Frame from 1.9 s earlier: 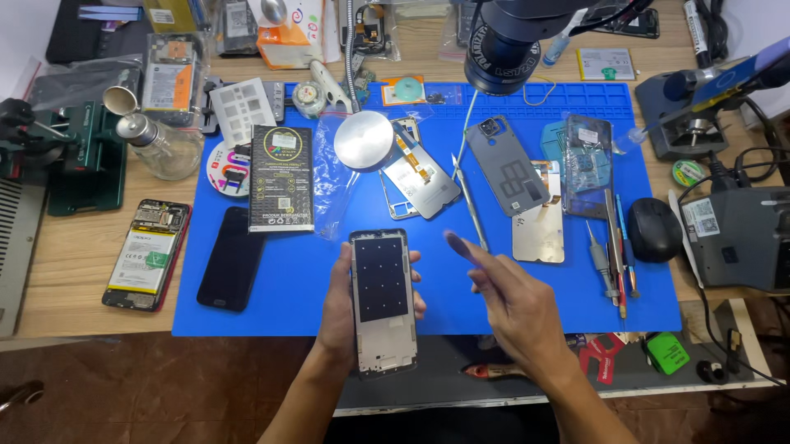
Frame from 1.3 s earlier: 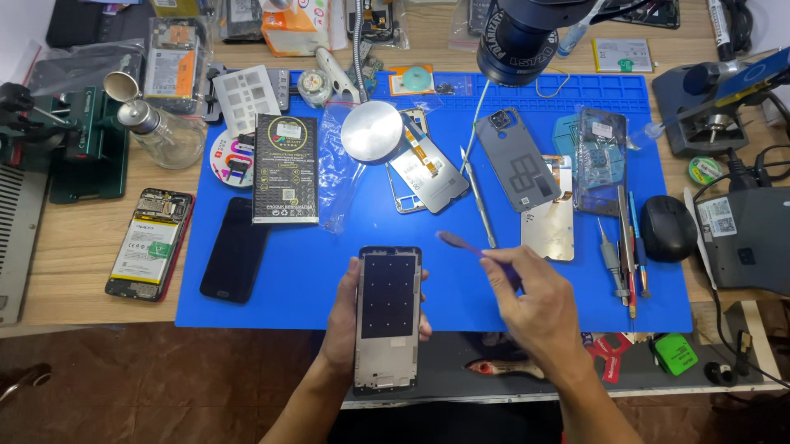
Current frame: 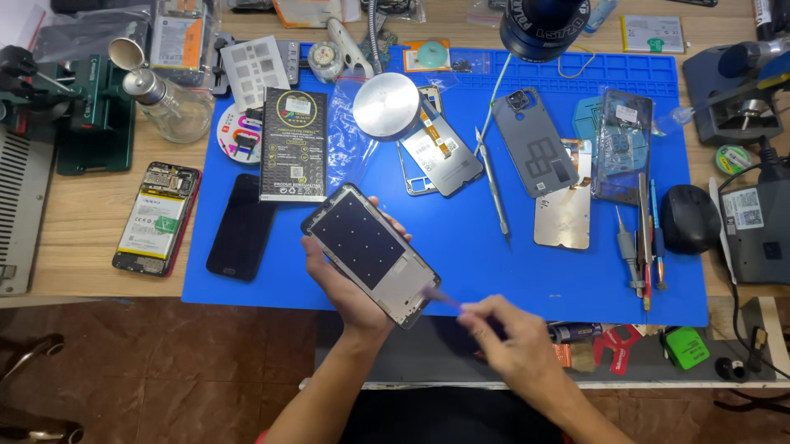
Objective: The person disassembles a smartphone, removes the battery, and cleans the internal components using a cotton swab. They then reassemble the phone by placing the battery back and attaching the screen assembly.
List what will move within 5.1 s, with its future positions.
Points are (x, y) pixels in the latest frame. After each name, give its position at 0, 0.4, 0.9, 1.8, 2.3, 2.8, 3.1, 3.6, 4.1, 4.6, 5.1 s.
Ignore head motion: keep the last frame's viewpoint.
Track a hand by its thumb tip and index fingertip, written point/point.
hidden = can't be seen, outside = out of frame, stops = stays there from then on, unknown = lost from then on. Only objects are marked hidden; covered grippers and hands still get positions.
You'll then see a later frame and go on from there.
opened smartphone chassis: (372, 255) (373, 260) (400, 275) (431, 325) (411, 278) (362, 260) (370, 261) (381, 265) (398, 276) (417, 299) (394, 283)
purple toothbrush: (475, 316) (493, 304) (485, 310) (470, 297) (458, 321) (483, 303) (468, 339) (498, 308) (495, 302) (497, 324) (557, 228)
left hand: (304, 237)/(376, 202) (305, 245)/(367, 203) (340, 232)/(419, 222) (415, 253)/(473, 298) (366, 223)/(442, 232) (286, 260)/(359, 209) (295, 258)/(359, 210) (310, 241)/(382, 212) (331, 231)/(410, 223) (362, 234)/(438, 251) (335, 228)/(417, 229)
right hand: (465, 324)/(462, 319) (489, 311)/(482, 306) (485, 317)/(477, 298) (478, 303)/(464, 288) (453, 331)/(445, 319) (474, 309)/(475, 302) (461, 346)/(458, 333) (487, 314)/(490, 297) (491, 316)/(495, 303) (498, 334)/(504, 326) (562, 229)/(558, 221)

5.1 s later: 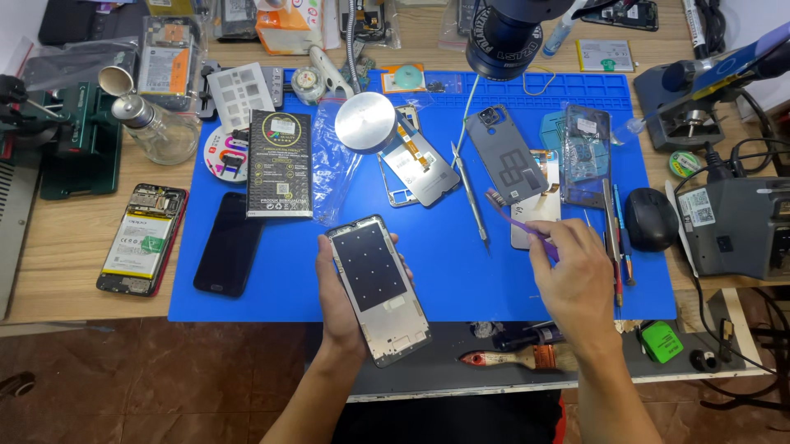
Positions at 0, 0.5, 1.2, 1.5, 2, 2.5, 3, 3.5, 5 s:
opened smartphone chassis: (379, 290) (387, 277) (392, 277) (392, 277) (394, 275) (390, 265) (374, 243) (371, 251) (399, 259)
purple toothbrush: (531, 232) (523, 248) stops
silver metal precision knife: (470, 196) (465, 186) (466, 240) (465, 242) (469, 271) (481, 304) (476, 319) (477, 329) (438, 305)
left hand: (320, 239)/(400, 237) (336, 224)/(407, 227) (347, 227)/(415, 233) (347, 225)/(415, 233) (352, 226)/(413, 233) (347, 217)/(407, 222) (327, 197)/(387, 204) (317, 241)/(376, 207) (336, 239)/(414, 218)
right hand: (535, 232)/(530, 225) (472, 209)/(478, 195) (435, 232)/(432, 222) (432, 229)/(425, 222) (424, 251)/(431, 250) (440, 281)/(442, 281) (438, 300)/(439, 297) (440, 302)/(444, 306) (393, 281)/(388, 265)

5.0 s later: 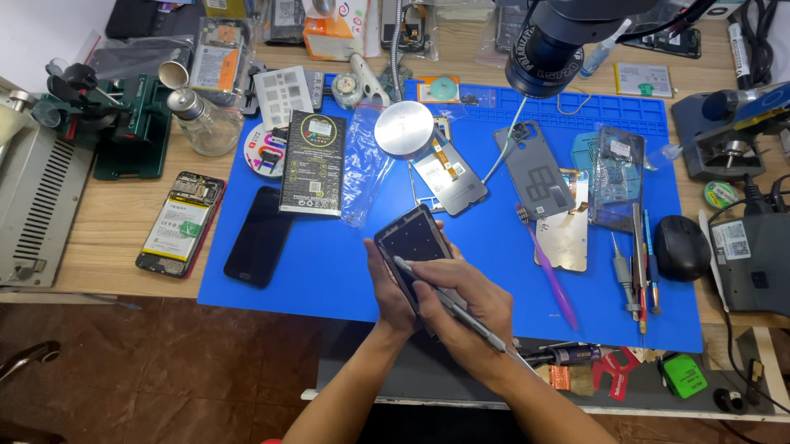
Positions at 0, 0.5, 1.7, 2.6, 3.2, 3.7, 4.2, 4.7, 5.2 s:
opened smartphone chassis: (423, 265) (393, 247) (374, 249) (420, 290) (382, 272) (369, 270) (385, 287) (417, 324) (419, 341)
purple toothbrush: (548, 268) (548, 268) (544, 262) (476, 298) (452, 318) (443, 356) (475, 349) (484, 319) (509, 283)
silver metal precision knife: (462, 313) (463, 346) (485, 245) stops
left hand: (364, 240)/(442, 226) (333, 231)/(403, 205) (307, 231)/(384, 200) (393, 222)/(460, 252) (320, 233)/(397, 222) (295, 256)/(368, 221) (322, 246)/(399, 239) (376, 260)/(448, 279) (390, 268)/(457, 289)
right hand: (420, 285)/(416, 269) (420, 314)/(415, 307) (529, 259)/(547, 248) (489, 303)/(483, 304) (466, 333)/(454, 316) (463, 376)/(451, 354) (493, 370)/(480, 345) (503, 348)/(497, 319) (519, 310)/(519, 288)

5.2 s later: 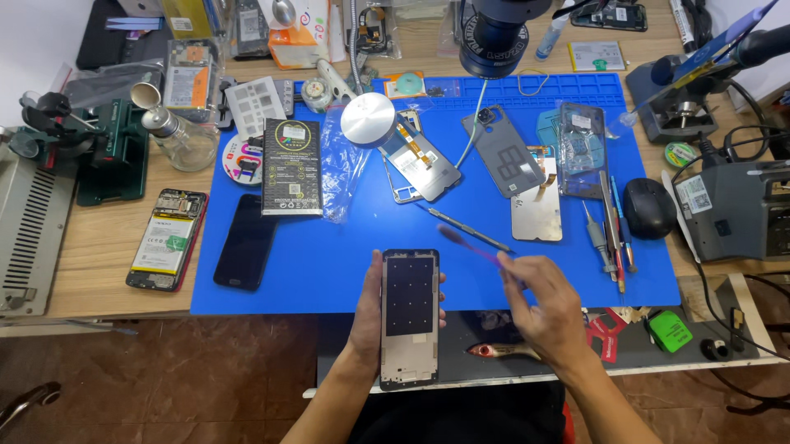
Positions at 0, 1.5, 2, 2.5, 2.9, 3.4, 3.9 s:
opened smartphone chassis: (410, 319) (376, 257) (382, 258) (405, 270) stops
purple toothbrush: (491, 257) (479, 218) stops
cotton swab: hidden hidden (764, 172) (616, 181) (442, 220) (404, 212) (402, 216)
left hand: (374, 252)/(441, 266) (327, 227)/(392, 229) (333, 222)/(397, 227) (357, 218)/(428, 225) (356, 224)/(427, 228) (363, 227)/(416, 227) (359, 224)/(413, 228)
right hand: (503, 279)/(499, 258) (763, 180)/(789, 172) (766, 168)/(782, 166) (607, 206)/(620, 201) (445, 228)/(446, 227) (411, 219)/(408, 212) (410, 221)/(401, 215)

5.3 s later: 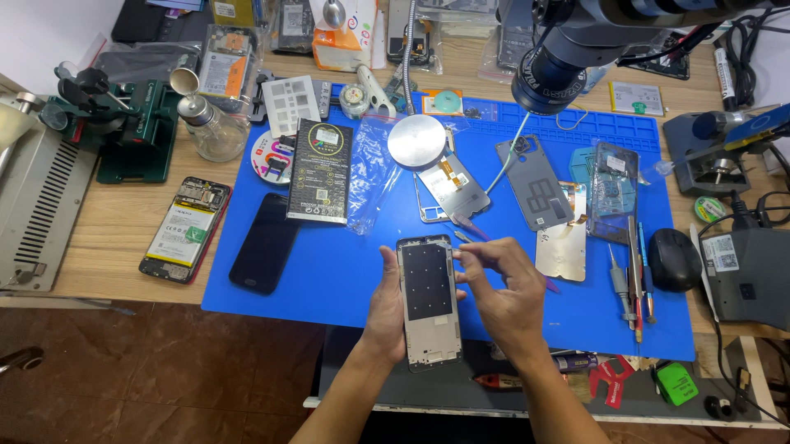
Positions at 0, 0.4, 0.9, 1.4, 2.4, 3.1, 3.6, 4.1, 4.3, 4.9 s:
opened smartphone chassis: (430, 300) (444, 275) (449, 294) (431, 316) (427, 311) (411, 290) (435, 264) (431, 277) stops
cotton swab: (457, 252) (510, 251) (511, 253) (484, 265) (438, 249) (483, 248) (492, 247) (500, 247) (472, 241) (434, 242)
left hand: (384, 250)/(437, 256) (450, 302)/(434, 270) (483, 325)/(456, 281) (399, 260)/(436, 249) (394, 246)/(452, 252) (374, 243)/(398, 230) (421, 252)/(370, 216) (422, 253)/(424, 236) (414, 248)/(421, 232) (405, 240)/(420, 230)
right hand: (463, 254)/(461, 248) (522, 260)/(515, 253) (522, 262)/(516, 256) (497, 274)/(498, 265) (448, 262)/(444, 250) (496, 273)/(482, 258) (465, 294)/(483, 259) (503, 270)/(496, 250) (482, 258)/(482, 237) (434, 248)/(435, 237)

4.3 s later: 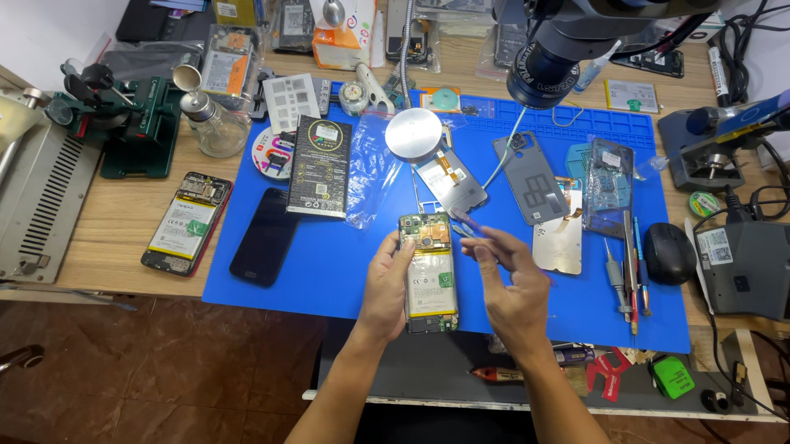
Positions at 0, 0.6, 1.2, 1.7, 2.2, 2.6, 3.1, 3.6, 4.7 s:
cotton swab: (470, 233) (433, 235) (420, 235) (417, 238) (418, 237) (420, 235) (426, 233) (417, 239) (419, 235)
left hand: (413, 241)/(420, 226) (404, 234)/(420, 224) stops
right hand: (479, 249)/(480, 229) (433, 240)/(433, 229) (427, 240)/(426, 232) (425, 244)/(419, 240) (425, 241)/(423, 237) (428, 240)/(425, 236) (433, 237)/(431, 231) (425, 245)/(420, 240) (426, 241)/(424, 235)

